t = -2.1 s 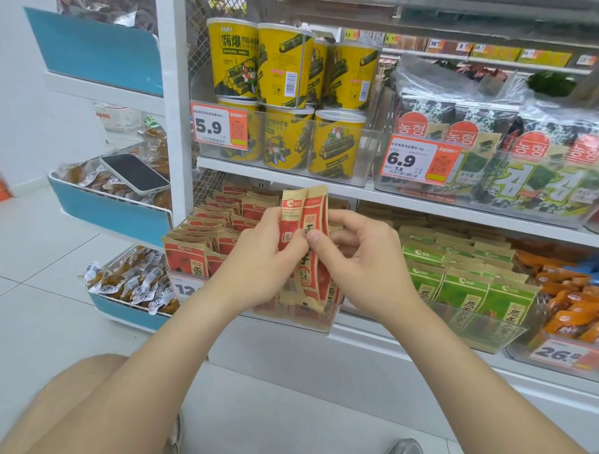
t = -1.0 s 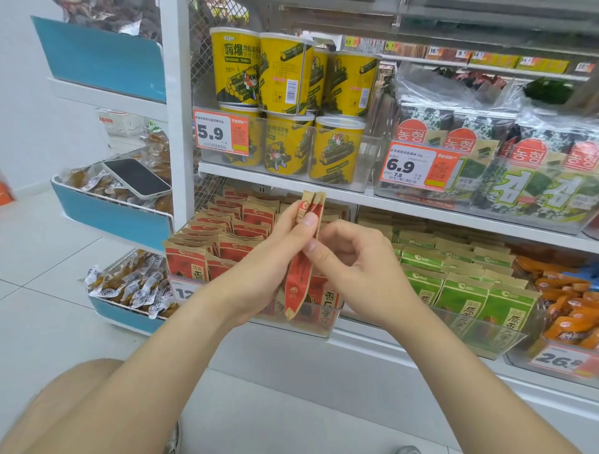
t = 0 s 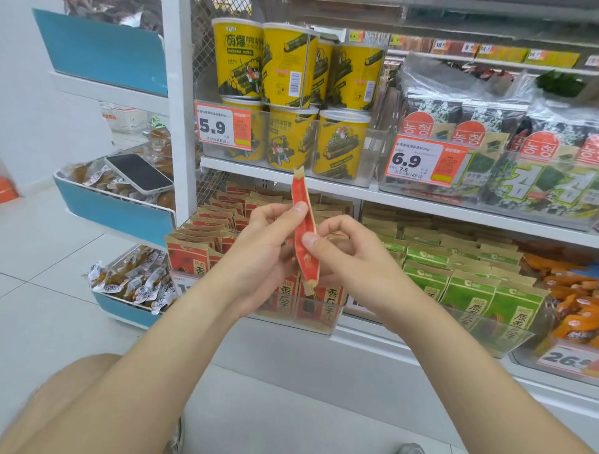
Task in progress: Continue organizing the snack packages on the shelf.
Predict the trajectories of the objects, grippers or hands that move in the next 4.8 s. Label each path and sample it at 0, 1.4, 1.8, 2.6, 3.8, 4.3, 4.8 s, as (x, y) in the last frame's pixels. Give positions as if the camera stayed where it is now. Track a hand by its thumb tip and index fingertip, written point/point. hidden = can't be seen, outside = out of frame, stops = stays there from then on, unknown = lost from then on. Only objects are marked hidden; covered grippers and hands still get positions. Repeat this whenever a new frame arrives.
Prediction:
red sunflower seed packet: (305, 232) (321, 217) (302, 222) (304, 215) hidden hidden hidden
red sunflower seed packet: hidden hidden hidden hidden (285, 228) (278, 230) (310, 200)
left hand: (302, 206)/(300, 212) (313, 232)/(309, 224) (291, 218)/(297, 211) (277, 263)/(281, 251) (274, 274)/(273, 251) (268, 259)/(275, 238) (292, 210)/(293, 184)
right hand: (307, 236)/(317, 242) (320, 248)/(344, 265) (293, 253)/(326, 226) (312, 214)/(324, 217) (297, 220)/(291, 207) (290, 218)/(291, 218) (331, 194)/(334, 196)

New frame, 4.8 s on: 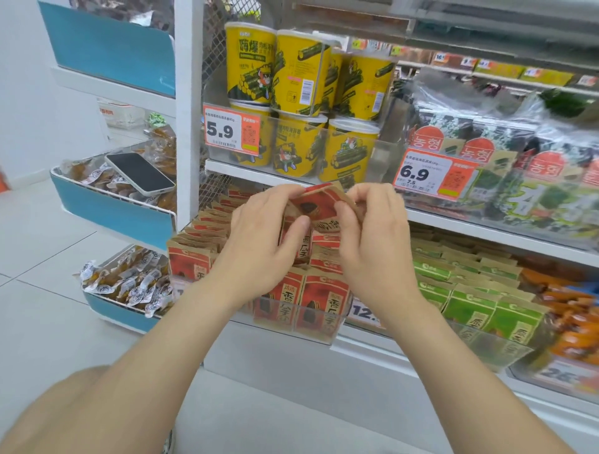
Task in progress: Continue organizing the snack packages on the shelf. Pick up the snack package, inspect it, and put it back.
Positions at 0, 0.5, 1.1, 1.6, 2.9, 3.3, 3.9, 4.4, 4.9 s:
red sunflower seed packet: (321, 210) (328, 255) (325, 275) (312, 261) (344, 213) (338, 208) (343, 234) (331, 238) (319, 270)
left hand: (302, 219)/(304, 192) (333, 220)/(326, 205) (332, 223)/(341, 215) (304, 208)/(321, 210) (327, 239)/(339, 220) (327, 238)/(330, 199) (328, 269)/(343, 230) (304, 219)/(323, 241) (332, 242)/(320, 223)
right hand: (343, 205)/(347, 207) (371, 219)/(352, 225) (347, 243)/(338, 240) (318, 245)/(320, 241) (353, 220)/(331, 247) (354, 224)/(326, 234) (324, 254)/(373, 197) (339, 229)/(344, 222) (343, 235)/(345, 269)

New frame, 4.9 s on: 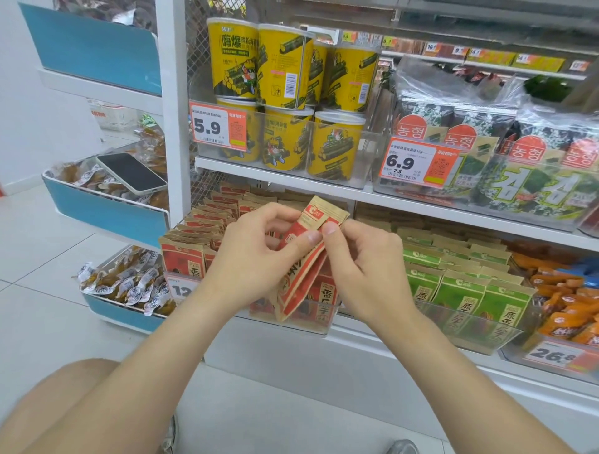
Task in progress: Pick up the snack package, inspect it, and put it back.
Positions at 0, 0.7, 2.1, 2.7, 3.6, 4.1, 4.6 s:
red sunflower seed packet: (305, 259) (303, 263) (329, 223) (332, 206) (316, 214) (312, 237) (330, 208)
left hand: (317, 231)/(305, 214) (301, 222)/(306, 215) (329, 228)/(333, 199) (323, 225)/(324, 211) (308, 220)/(313, 217) (293, 238)/(318, 234) (270, 245)/(269, 225)
right hand: (327, 224)/(330, 257) (322, 221)/(328, 255) (336, 208)/(328, 233) (336, 210)/(321, 239) (309, 248)/(317, 255) (325, 228)/(364, 183) (351, 202)/(355, 211)

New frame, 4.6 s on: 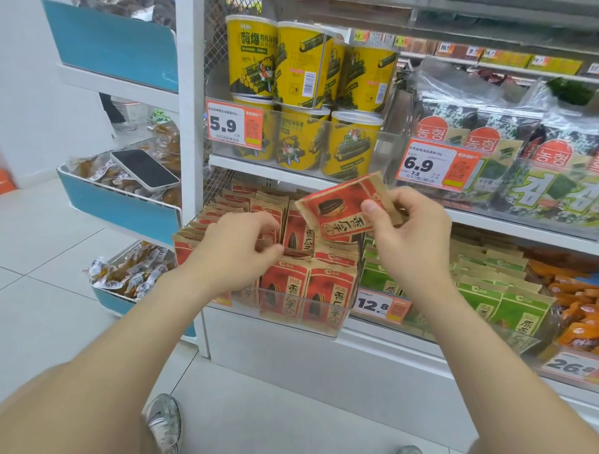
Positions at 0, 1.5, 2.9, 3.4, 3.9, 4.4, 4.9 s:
red sunflower seed packet: (346, 210) (287, 243) hidden hidden hidden hidden hidden
red sunflower seed packet: (299, 233) (299, 233) (302, 200) (338, 225) (333, 262) (320, 265) (310, 243)
left hand: (284, 245)/(282, 224) (283, 258)/(280, 232) (298, 256)/(289, 229) (328, 212)/(316, 202) (337, 213)/(337, 230) (317, 222)/(332, 247) (295, 202)/(313, 220)
right hand: (368, 203)/(372, 213) (293, 236)/(287, 233) (329, 187)/(324, 182) (375, 186)/(364, 190) (349, 228)/(343, 229) (335, 233)/(329, 238) (309, 253)/(320, 256)

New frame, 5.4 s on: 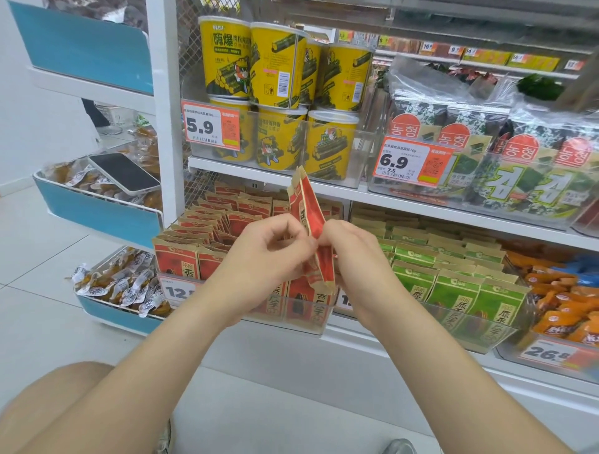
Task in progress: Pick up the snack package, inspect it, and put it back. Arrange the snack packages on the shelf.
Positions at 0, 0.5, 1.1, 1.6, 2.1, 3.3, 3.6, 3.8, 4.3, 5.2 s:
red sunflower seed packet: (313, 229) (312, 231) (311, 208) (303, 219) (297, 232) (282, 261) (284, 251) (289, 244) (302, 256) (333, 221)
left hand: (314, 243)/(304, 253) (323, 270)/(308, 238) (300, 239)/(308, 199) (300, 226)/(293, 222) (274, 219)/(292, 207) (275, 225)/(264, 206) (275, 213)/(266, 206) (298, 218)/(285, 209) (297, 233)/(305, 239) (333, 240)/(345, 212)
right hand: (317, 238)/(316, 250) (316, 238)/(314, 247) (319, 228)/(310, 240) (287, 257)/(314, 257) (312, 235)/(313, 229) (291, 241)/(284, 249) (300, 251)/(282, 260) (303, 238)/(282, 245) (314, 236)/(308, 244) (333, 216)/(333, 234)

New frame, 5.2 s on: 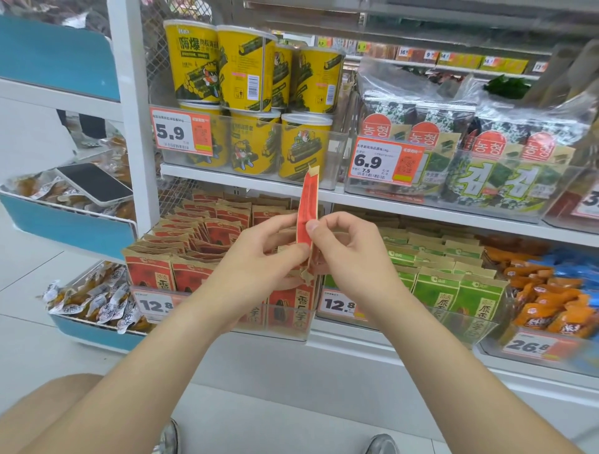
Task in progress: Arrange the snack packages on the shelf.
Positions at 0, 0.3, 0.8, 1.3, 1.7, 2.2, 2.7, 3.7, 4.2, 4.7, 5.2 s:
red sunflower seed packet: (307, 223) (307, 220) (296, 216) (291, 215) (291, 219) (293, 231) (292, 210) (252, 246) (254, 248) (247, 246) (254, 248)
left hand: (308, 243)/(319, 214) (304, 247)/(305, 215) (291, 246)/(294, 210) (284, 245)/(291, 210) (285, 231)/(289, 222) (277, 241)/(287, 225) (253, 196)/(269, 199) (257, 285)/(252, 258) (249, 282)/(245, 250) (241, 284)/(238, 231) (251, 290)/(247, 233)
right hand: (307, 218)/(309, 237) (304, 232)/(311, 247) (295, 232)/(305, 246) (295, 244)/(300, 260) (293, 256)/(296, 270) (288, 245)/(325, 203) (303, 203)/(320, 193) (275, 235)/(266, 233) (262, 252)/(262, 227) (261, 242)/(268, 242) (271, 221)/(267, 224)

